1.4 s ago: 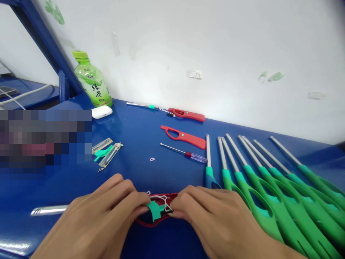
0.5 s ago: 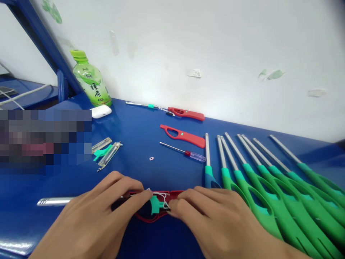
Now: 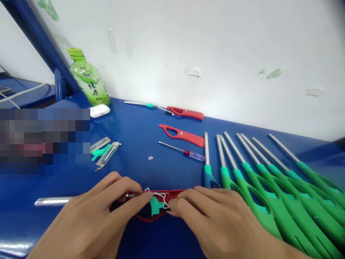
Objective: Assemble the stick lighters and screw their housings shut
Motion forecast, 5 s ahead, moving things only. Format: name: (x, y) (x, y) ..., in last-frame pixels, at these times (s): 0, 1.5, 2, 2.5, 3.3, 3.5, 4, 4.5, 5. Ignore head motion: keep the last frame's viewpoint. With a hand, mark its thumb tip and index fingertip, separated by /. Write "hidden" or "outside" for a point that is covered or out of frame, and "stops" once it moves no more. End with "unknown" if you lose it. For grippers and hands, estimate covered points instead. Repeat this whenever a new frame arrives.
clear gas tank with valve: (108, 155) (108, 155) (108, 155) (108, 155) (108, 155) (110, 150) (122, 148) (196, 140) (182, 147)
left hand: (119, 200)/(151, 198) (133, 205)/(154, 197) (136, 211)/(154, 204) (145, 207)/(152, 198) (88, 152)/(93, 155) (99, 155)/(99, 166) (112, 154)/(113, 160) (143, 155)/(149, 150) (149, 159)/(142, 157)
right hand: (179, 200)/(174, 216) (176, 200)/(174, 215) (175, 205)/(170, 214) (179, 203)/(176, 214) (172, 168)/(163, 167) (153, 156)/(151, 157) (142, 161)/(140, 159) (183, 119)/(183, 150) (166, 150)/(181, 164)

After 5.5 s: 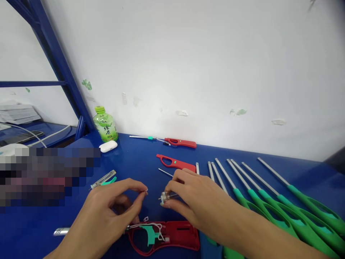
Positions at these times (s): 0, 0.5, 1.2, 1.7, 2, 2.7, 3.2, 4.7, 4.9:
clear gas tank with valve: (169, 196) (165, 199) (163, 199) (160, 210) (158, 212) (164, 206) (169, 220) (164, 224) (165, 224)
small white plastic clip: (147, 192) (150, 200) (152, 200) (151, 212) (151, 215) (155, 207) (160, 226) (154, 231) (154, 232)
left hand: (147, 192)/(147, 192) (149, 203)/(150, 204) (151, 203)/(159, 202) (135, 205)/(132, 228) (137, 209)/(126, 234) (146, 204)/(147, 212) (153, 226)/(159, 220) (147, 232)/(146, 237) (155, 231)/(152, 215)
right hand: (161, 204)/(165, 200) (160, 204)/(161, 198) (160, 202)/(160, 201) (169, 202)/(157, 201) (169, 207)/(157, 206) (185, 210)/(167, 213) (170, 227)/(172, 228) (168, 217)/(161, 228) (167, 218)/(163, 228)

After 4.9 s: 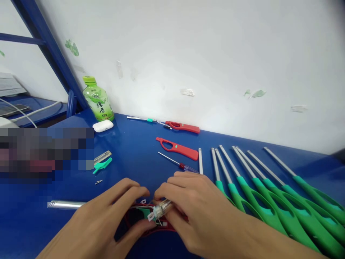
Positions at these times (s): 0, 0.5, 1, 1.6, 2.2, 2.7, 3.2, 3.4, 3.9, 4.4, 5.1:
red stick lighter with metal tube and green trigger: (144, 214) (148, 214) (150, 215) (151, 218) (152, 220) (153, 223) (155, 222) (156, 222) (155, 228) (156, 218) (157, 217)
clear gas tank with valve: (162, 209) (173, 190) (171, 193) (169, 197) (169, 200) (171, 200) (174, 197) (176, 197) (172, 204) (174, 200) (171, 209)
small white plastic clip: (150, 217) (163, 194) (162, 198) (160, 199) hidden hidden hidden hidden hidden hidden hidden
left hand: (151, 216)/(148, 199) (153, 195)/(160, 198) (157, 195)/(164, 199) (148, 195)/(162, 204) (147, 194)/(162, 203) (147, 198)/(161, 206) (151, 195)/(163, 201) (152, 195)/(161, 201) (155, 205)/(162, 206) (152, 198)/(158, 189) (150, 220)/(158, 203)
right hand: (165, 203)/(160, 213) (174, 200)/(170, 198) (172, 198)/(173, 207) (175, 202)/(178, 212) (179, 205)/(175, 216) (178, 207)/(177, 219) (180, 200)/(177, 212) (187, 200)/(180, 213) (183, 205)/(179, 220) (175, 202)/(179, 210) (177, 210)/(176, 214)

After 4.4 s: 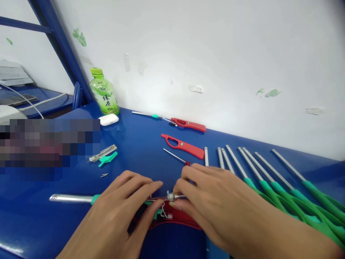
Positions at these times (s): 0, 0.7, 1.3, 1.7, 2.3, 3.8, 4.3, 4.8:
red stick lighter with metal tube and green trigger: (158, 213) (158, 213) (158, 211) (155, 209) (156, 208) (146, 210) stops
clear gas tank with valve: (175, 196) (172, 205) (170, 206) (165, 204) (165, 205) (179, 207) stops
left hand: (159, 195)/(165, 186) (156, 217)/(163, 200) (153, 213)/(161, 209) unknown
right hand: (180, 199)/(185, 207) (181, 208)/(181, 211) (174, 214)/(178, 211) (168, 215)/(171, 208) (171, 212)/(172, 208) unknown

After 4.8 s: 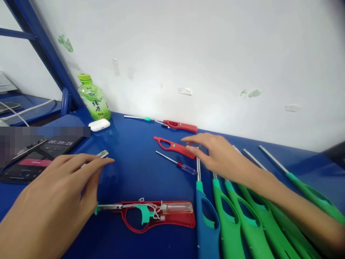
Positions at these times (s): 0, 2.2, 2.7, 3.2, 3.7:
red stick lighter with metal tube and green trigger: (144, 214) (151, 214) (151, 211) (151, 211) (153, 196)
red housing cover half: (176, 147) (160, 213) (160, 212) (160, 212) (164, 201)
right hand: (186, 147)/(179, 143) (186, 213)/(180, 218) (176, 214)/(174, 219) (180, 211)/(174, 214) (177, 209)/(175, 207)

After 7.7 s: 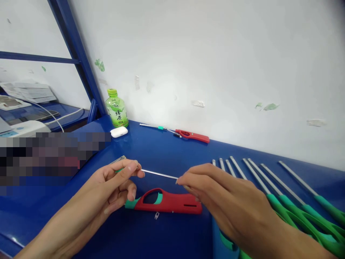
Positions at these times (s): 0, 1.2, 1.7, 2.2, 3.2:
screwdriver with purple and red handle: (181, 179) (182, 181) (199, 176) (212, 180) (220, 178)
small metal screw: (141, 170) (139, 166) (154, 190) (185, 201) hidden
left hand: (141, 161)/(141, 175) (142, 161)/(142, 173) (157, 188)/(150, 195) (189, 202)/(189, 208) (194, 192)/(201, 204)
right hand: (198, 182)/(177, 184) (196, 187)/(174, 187) (199, 173)/(199, 178) (203, 177)/(190, 165) (218, 163)/(208, 170)

